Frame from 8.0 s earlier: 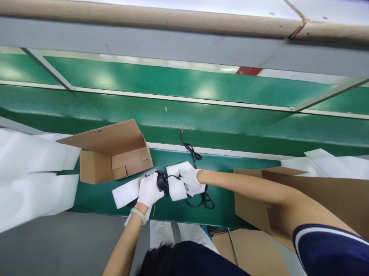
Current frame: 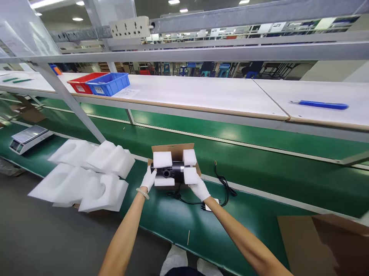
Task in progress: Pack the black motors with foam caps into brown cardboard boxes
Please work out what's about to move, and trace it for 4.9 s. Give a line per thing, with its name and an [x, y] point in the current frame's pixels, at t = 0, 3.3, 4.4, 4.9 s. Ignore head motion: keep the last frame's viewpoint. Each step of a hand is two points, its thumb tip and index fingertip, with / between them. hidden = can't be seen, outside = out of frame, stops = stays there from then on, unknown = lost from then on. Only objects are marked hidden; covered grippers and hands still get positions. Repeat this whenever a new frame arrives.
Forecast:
white foam cap: [163, 166] [162, 174] stops
black power adapter with cable: [211, 205] [183, 199] [175, 174] [179, 180]
left hand: [156, 167]/[153, 163] [187, 203]/[188, 191] [176, 173]/[172, 169] [182, 184]/[179, 180]
right hand: [190, 180]/[188, 168] [173, 183]/[169, 172] unknown

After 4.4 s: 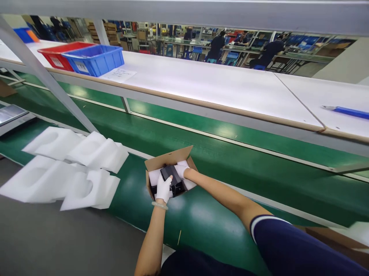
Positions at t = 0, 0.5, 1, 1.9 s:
left hand: [171, 173]/[168, 167] [177, 186]/[174, 181] [181, 191]/[175, 187] [174, 167]/[167, 169]

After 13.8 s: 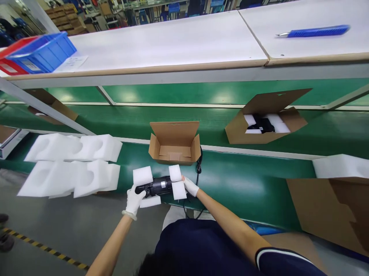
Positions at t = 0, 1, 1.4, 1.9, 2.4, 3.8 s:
black cylindrical motor: [158, 187] [154, 183] [149, 178] [145, 180] [145, 180] [145, 184]
white foam cap: [145, 184] [143, 186] [139, 182] [138, 175] stops
white foam cap: [177, 182] [167, 175] [164, 174] [163, 170] stops
left hand: [144, 190]/[140, 182] [144, 192]/[138, 185] [142, 187]/[134, 181] [169, 186]/[164, 164] [165, 177]/[158, 160] [168, 176]/[158, 161]

